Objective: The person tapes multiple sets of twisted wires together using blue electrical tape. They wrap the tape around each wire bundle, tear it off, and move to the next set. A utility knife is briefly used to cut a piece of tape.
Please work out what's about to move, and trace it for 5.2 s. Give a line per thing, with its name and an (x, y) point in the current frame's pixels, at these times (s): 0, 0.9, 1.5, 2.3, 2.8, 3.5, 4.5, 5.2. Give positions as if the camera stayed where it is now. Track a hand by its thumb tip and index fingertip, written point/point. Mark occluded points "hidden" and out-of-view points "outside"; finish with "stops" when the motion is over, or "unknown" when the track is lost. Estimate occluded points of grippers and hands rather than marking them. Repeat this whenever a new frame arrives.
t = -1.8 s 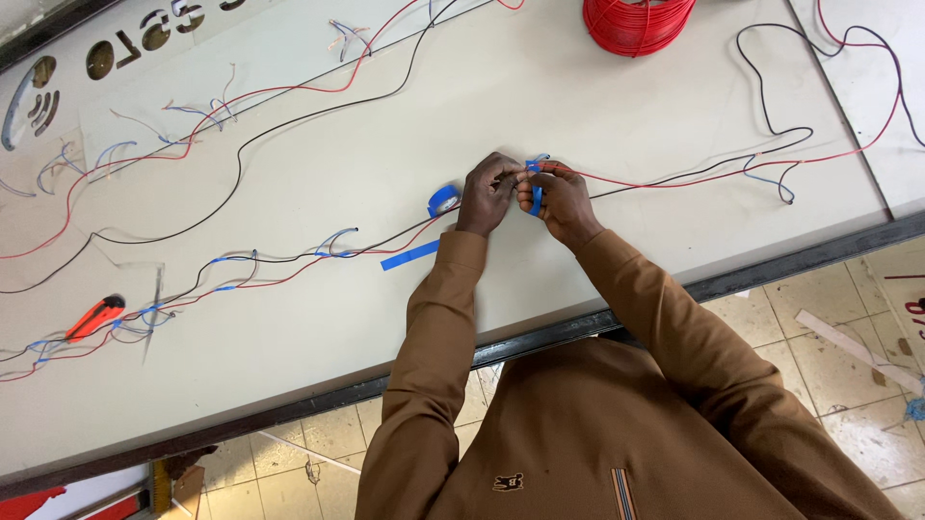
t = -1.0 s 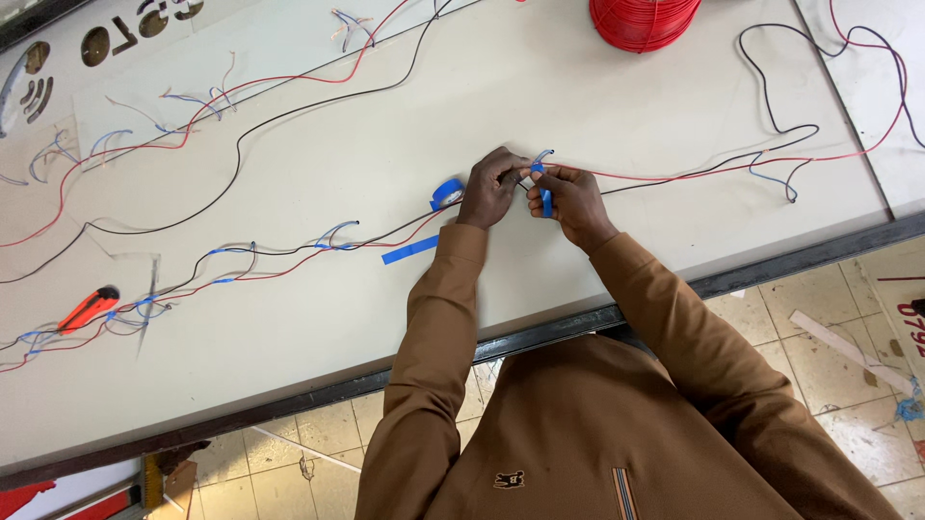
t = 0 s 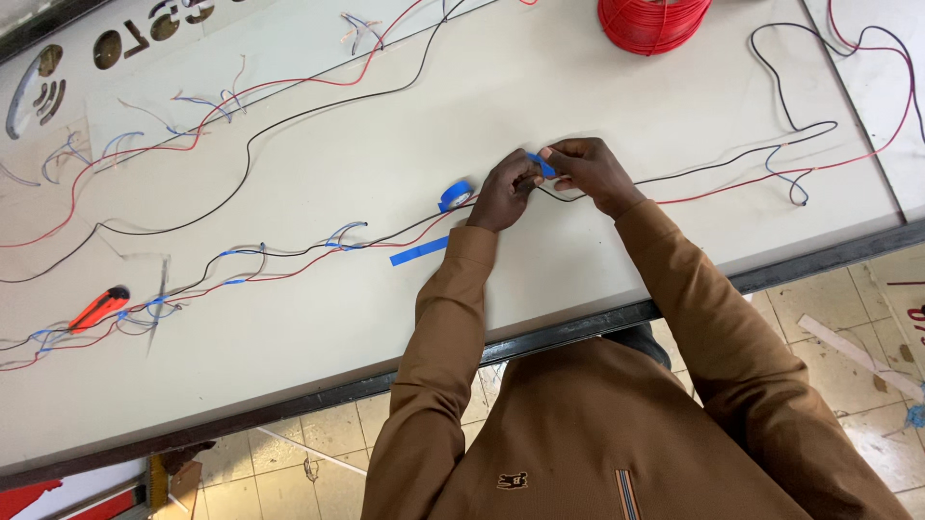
blue tape strip: (542, 165) (554, 141) (545, 159) (562, 170) (546, 180) (564, 161) (563, 161) (556, 174)
left hand: (543, 175)/(540, 180) (542, 173)/(552, 170) (544, 174)/(553, 177) (540, 177)/(555, 176) (539, 171)/(553, 167) (552, 174)/(562, 169) (553, 173)/(558, 178) (546, 172)/(556, 172)
right hand: (537, 150)/(538, 154) (553, 153)/(558, 130) (573, 171)/(565, 159) (558, 168)/(544, 176) (554, 169)/(549, 174) (572, 158)/(569, 148) (571, 155)/(566, 164) (570, 167)/(554, 148)

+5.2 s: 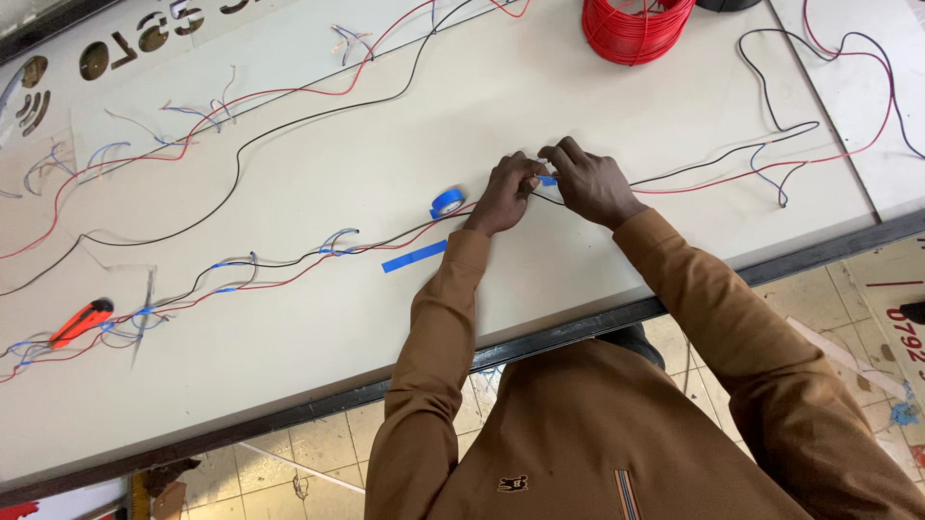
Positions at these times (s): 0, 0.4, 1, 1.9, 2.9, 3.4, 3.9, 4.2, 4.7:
right hand: (562, 172)/(546, 153) (561, 161)/(551, 163) (564, 163)/(562, 147) (546, 170)/(545, 171) (557, 175)/(566, 184) (564, 163)/(550, 164) (553, 183)/(551, 180) (558, 186)/(555, 188) (562, 184)/(565, 201)

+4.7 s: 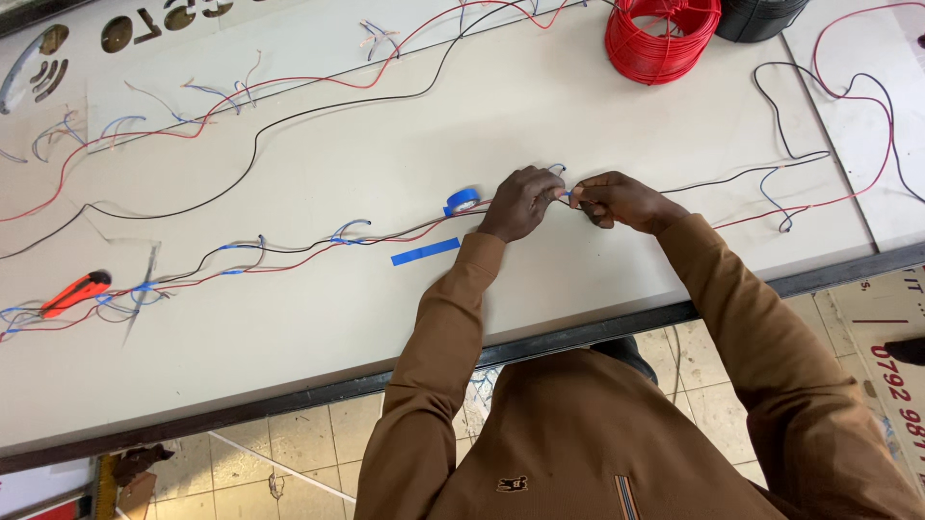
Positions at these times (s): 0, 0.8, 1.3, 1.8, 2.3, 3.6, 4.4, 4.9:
blue tape strip: (567, 195) (566, 193) (553, 197) (545, 196) (545, 196) (545, 196) (545, 196) hidden
blue tape strip: (425, 251) (425, 251) (425, 251) (425, 251) (392, 266) (392, 265) (587, 159) (577, 206)
red and black wire bundle: (559, 196) (557, 198) (533, 198) (524, 198) stops
left hand: (564, 188)/(565, 194) (556, 198)/(558, 207) (517, 168)/(514, 135) (375, 228)/(377, 225) (369, 228)/(375, 224) (368, 225)/(375, 221) (471, 211)/(475, 211) (559, 202)/(574, 178)
right hand: (576, 194)/(578, 210) (572, 190)/(564, 190) (565, 195)/(558, 194) (425, 264)/(417, 257) (400, 256)/(384, 252) (399, 255)/(383, 256) (583, 148)/(586, 150) (560, 203)/(558, 171)

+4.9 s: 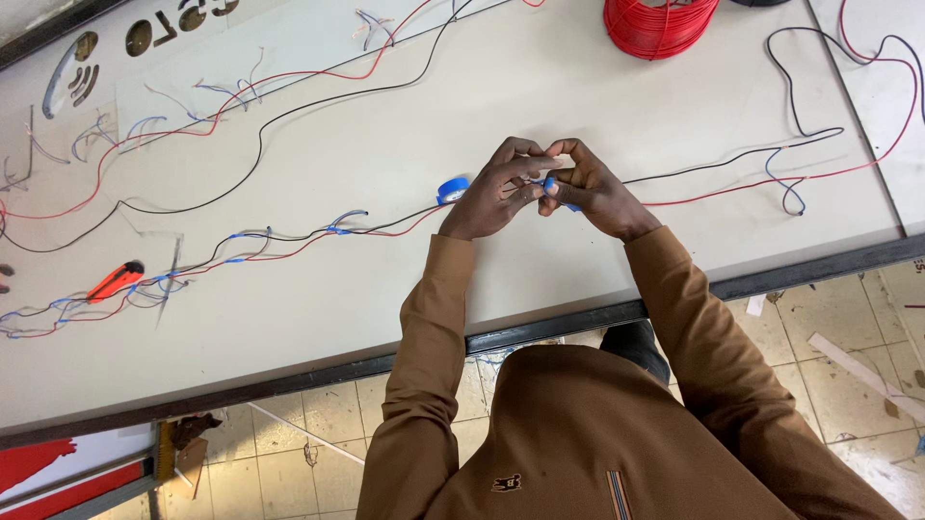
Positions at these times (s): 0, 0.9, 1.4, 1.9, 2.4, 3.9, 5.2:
blue tape strip: (556, 191) (543, 169) (573, 162) (548, 210) (586, 160) (551, 170) (546, 175)
red and black wire bundle: (535, 185) (535, 185) (542, 168) (531, 162) (545, 149) (547, 158) (543, 160)
left hand: (543, 186)/(559, 160) (542, 161)/(538, 161) (542, 168)/(541, 166) (533, 150)/(537, 159) (516, 161)/(541, 154) (541, 158)/(537, 158) (539, 160)/(540, 152)
right hand: (546, 186)/(546, 153) (551, 164)/(543, 158) (574, 158)/(564, 162) (553, 202)/(545, 201) (585, 157)/(585, 162) (548, 164)/(547, 162) (540, 170)/(537, 165)

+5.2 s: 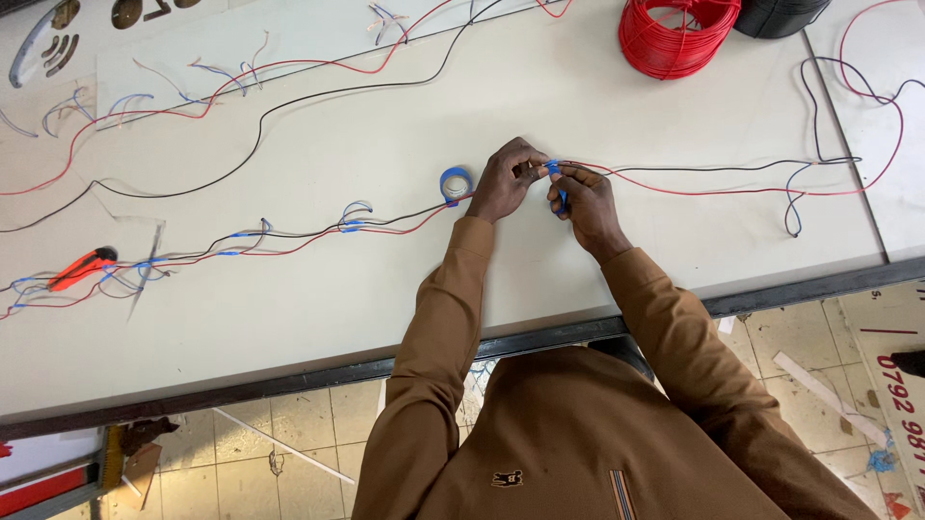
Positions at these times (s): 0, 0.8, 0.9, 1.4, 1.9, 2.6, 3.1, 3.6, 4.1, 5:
blue tape strip: (558, 182) (557, 133) (554, 149) (555, 162) (549, 145) (553, 149) (546, 146) (548, 146) (547, 148) (563, 172)
left hand: (548, 167)/(551, 159) (547, 173)/(547, 175) (550, 174)/(547, 177) (545, 169)/(544, 172) (544, 161)/(546, 164) (548, 162)/(549, 167) (547, 174)/(536, 174) (535, 166)/(537, 167) (541, 160)/(547, 160) (549, 185)/(554, 181)
right hand: (551, 177)/(548, 171) (572, 127)/(547, 133) (586, 131)/(566, 138) (577, 162)/(569, 153) (573, 127)/(576, 132) (551, 150)/(549, 153) (539, 154)/(542, 152) (546, 140)/(550, 141) (544, 143)/(549, 142) (578, 165)/(578, 162)

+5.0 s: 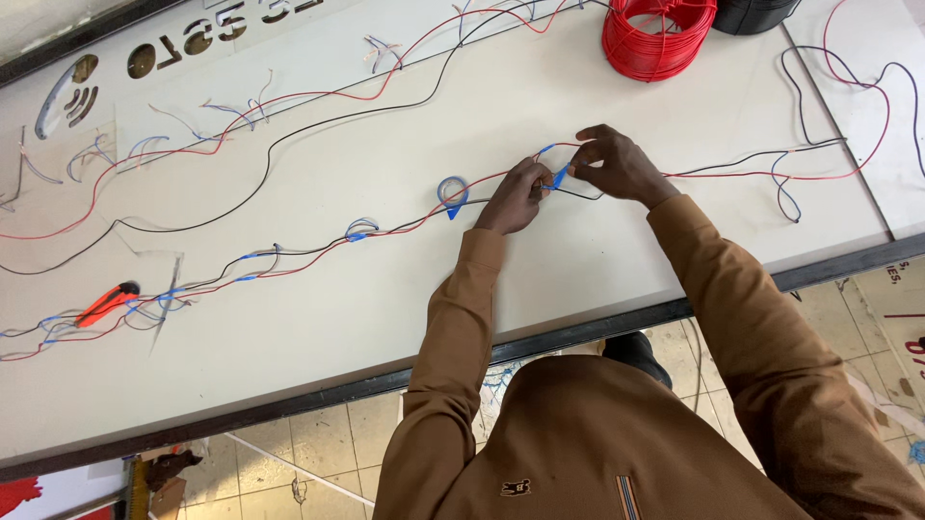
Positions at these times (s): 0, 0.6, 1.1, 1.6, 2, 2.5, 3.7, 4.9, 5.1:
blue tape strip: (559, 178) (558, 190) (548, 187) (557, 169) (560, 177) (551, 189) (558, 192) (557, 204) (563, 190)
left hand: (547, 191)/(552, 188) (537, 187)/(549, 186) (537, 182)/(547, 181) (552, 184)/(555, 168) (556, 188)/(556, 186) stops
right hand: (573, 170)/(573, 167) (586, 204)/(572, 177) (554, 178)/(544, 183) (559, 168)/(555, 169) (572, 135)/(568, 146) (559, 180)/(557, 175) (569, 193)/(564, 176) (573, 191)/(567, 195) (575, 184)/(565, 177)

